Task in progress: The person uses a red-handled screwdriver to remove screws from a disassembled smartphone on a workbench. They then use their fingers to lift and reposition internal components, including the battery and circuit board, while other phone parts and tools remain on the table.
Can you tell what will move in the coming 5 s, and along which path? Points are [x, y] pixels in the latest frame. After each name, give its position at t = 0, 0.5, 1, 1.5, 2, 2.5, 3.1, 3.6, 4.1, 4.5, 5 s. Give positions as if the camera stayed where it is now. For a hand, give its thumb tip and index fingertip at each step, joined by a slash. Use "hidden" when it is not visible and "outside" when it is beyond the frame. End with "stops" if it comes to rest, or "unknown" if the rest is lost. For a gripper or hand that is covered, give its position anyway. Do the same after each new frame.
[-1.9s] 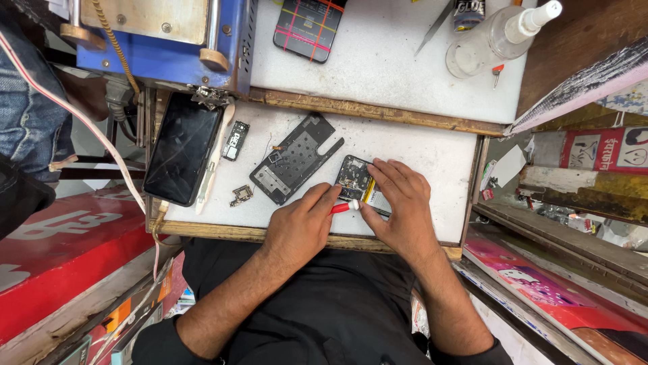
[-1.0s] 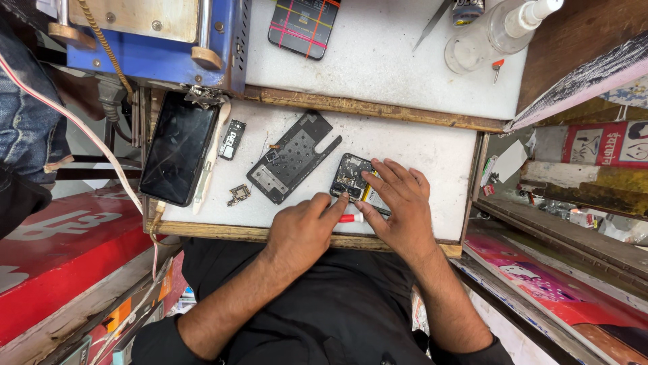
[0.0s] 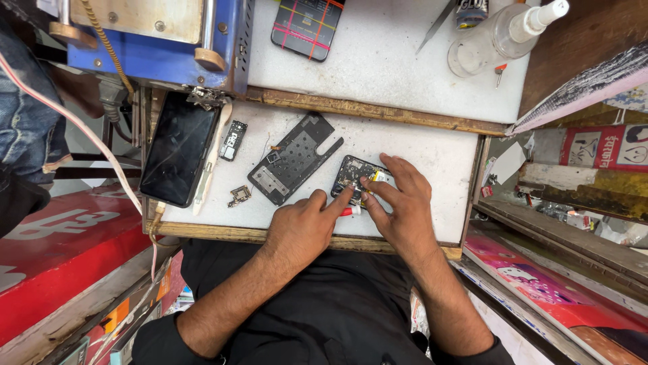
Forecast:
red-handled screwdriver: [343, 212] [350, 210] [339, 205] [350, 191] [355, 186] [353, 185] [351, 186] [346, 186] [350, 168] [354, 168] [347, 188]
left hand: [330, 217]/[349, 189] [333, 217]/[353, 189] [332, 209]/[340, 180] [341, 199]/[346, 179] [335, 198]/[346, 179] [337, 196]/[346, 177] [341, 197]/[345, 179] [341, 193]/[344, 178] [346, 179]/[344, 154] [350, 179]/[348, 165] [339, 197]/[344, 180]

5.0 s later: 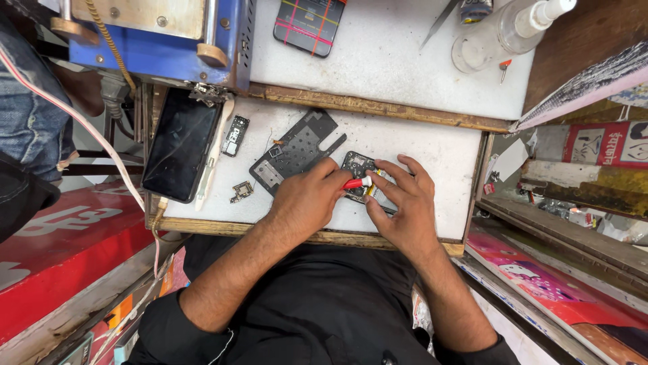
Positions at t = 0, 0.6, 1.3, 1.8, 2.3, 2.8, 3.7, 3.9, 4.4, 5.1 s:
red-handled screwdriver: [351, 185] [354, 191] [351, 176] [352, 174] [346, 175] [349, 173] [281, 158] [252, 170] [266, 161] [276, 153]
opened smartphone with exposed battery: [381, 190] [381, 187] [383, 183] [384, 183] [387, 184] [391, 182] stops
left hand: [343, 193]/[348, 176] [337, 195]/[350, 183] [353, 185]/[349, 178] [350, 185]/[341, 174] [349, 181]/[336, 177] [353, 180]/[342, 169] [286, 170]/[294, 160] [263, 175]/[260, 167] [281, 167]/[243, 138] [291, 156]/[258, 129]
right hand: [368, 201]/[368, 174] [370, 199]/[369, 172] [377, 191]/[371, 177] [368, 193]/[370, 175] [367, 194]/[372, 175] [368, 193]/[371, 177] [356, 204]/[358, 187] [355, 205]/[358, 186] [354, 202]/[360, 184] [349, 202]/[359, 185]

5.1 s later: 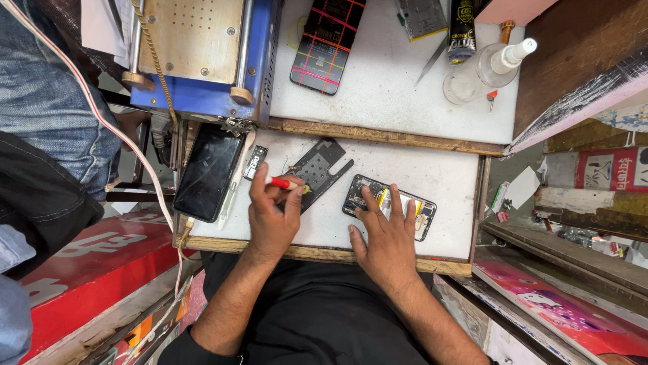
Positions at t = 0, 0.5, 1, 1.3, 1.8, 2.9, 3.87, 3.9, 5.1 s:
red-handled screwdriver: [285, 185] [283, 171] [300, 165] [327, 182] [330, 183] [331, 184] [330, 183] [330, 183] [372, 200]
left hand: [298, 187]/[268, 164] [298, 176]/[262, 151] [314, 171]/[283, 143] [340, 192]/[314, 161] [341, 192]/[321, 165] [341, 193]/[321, 164] [340, 192]/[320, 162] [340, 192]/[320, 161] [372, 217]/[392, 207]
right hand: [352, 229]/[361, 212] [353, 228]/[362, 212] [353, 228]/[362, 212] [353, 229]/[361, 211] [353, 230]/[360, 211] [352, 229]/[362, 212] [353, 230]/[362, 212] [352, 230]/[362, 212] [357, 231]/[369, 197]

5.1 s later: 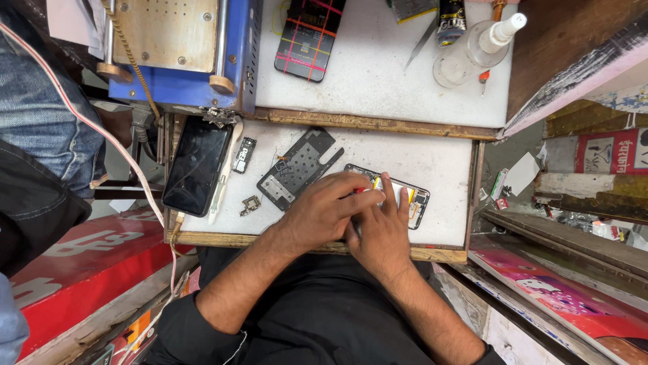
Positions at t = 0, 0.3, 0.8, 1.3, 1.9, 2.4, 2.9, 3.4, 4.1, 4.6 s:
red-handled screwdriver: [360, 190] [347, 182] [325, 171] [285, 192] [256, 186] [266, 176] [254, 175] [261, 176] [249, 179] [250, 178]
left hand: [362, 206]/[380, 195] [355, 192]/[375, 178] [334, 175]/[319, 144] [300, 200]/[267, 167] [265, 187]/[263, 173] [276, 177]/[274, 170] [267, 177]/[245, 161] [273, 181]/[240, 154] [265, 180]/[237, 161] [263, 177]/[237, 159]
right hand: [350, 222]/[360, 187] [349, 223]/[358, 194] [348, 221]/[356, 202] [381, 256]/[382, 253] [319, 341]/[298, 337] [358, 214]/[361, 188] [361, 207]/[359, 187] [351, 203]/[349, 183] stops

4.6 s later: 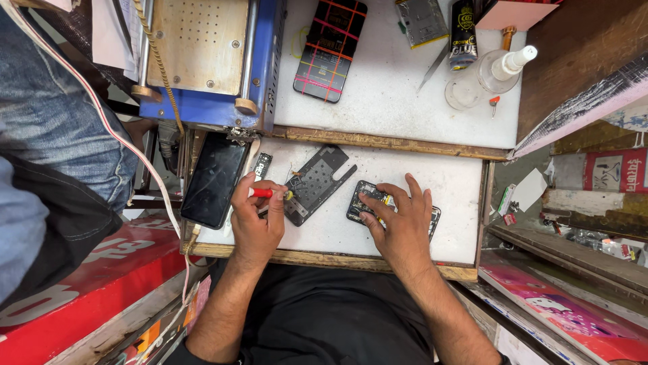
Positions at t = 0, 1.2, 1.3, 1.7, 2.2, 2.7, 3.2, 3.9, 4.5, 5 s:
red-handled screwdriver: [266, 194] [340, 175] [343, 175] [345, 176] [341, 178] [339, 175] [338, 175] [337, 174] hidden hidden
left hand: [279, 192]/[255, 175] [359, 177]/[331, 154] [364, 178]/[335, 154] [367, 181]/[340, 157] [358, 180]/[333, 156] [352, 177]/[329, 152] [349, 177]/[328, 152] [348, 177]/[328, 151] [369, 189]/[371, 180] [366, 199]/[393, 185]

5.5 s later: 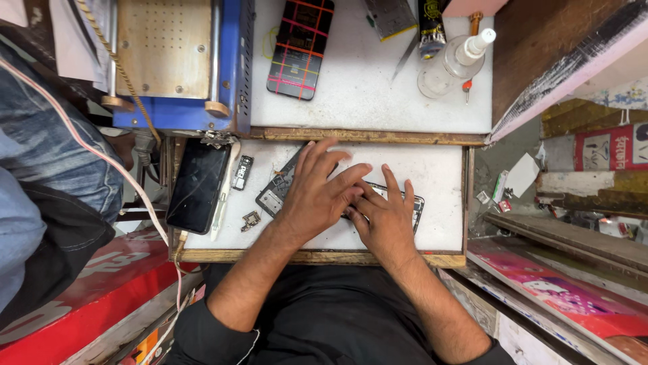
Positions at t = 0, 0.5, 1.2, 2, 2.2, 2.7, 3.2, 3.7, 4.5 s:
red-handled screwdriver: hidden hidden hidden [329, 151] [332, 151] [335, 165] [338, 166] stops
left hand: [355, 188]/[365, 170] [353, 185]/[363, 168] [352, 195]/[365, 176] [339, 158]/[320, 128] [343, 158]/[325, 127] [350, 174]/[325, 138] [348, 175]/[329, 140] [349, 177]/[334, 143] [350, 180]/[335, 148]
right hand: [349, 213]/[349, 197] [350, 213]/[351, 195] [354, 215]/[368, 192] [357, 218]/[367, 198] [358, 218]/[368, 199] [367, 219]/[378, 194] [363, 219]/[369, 198] stops

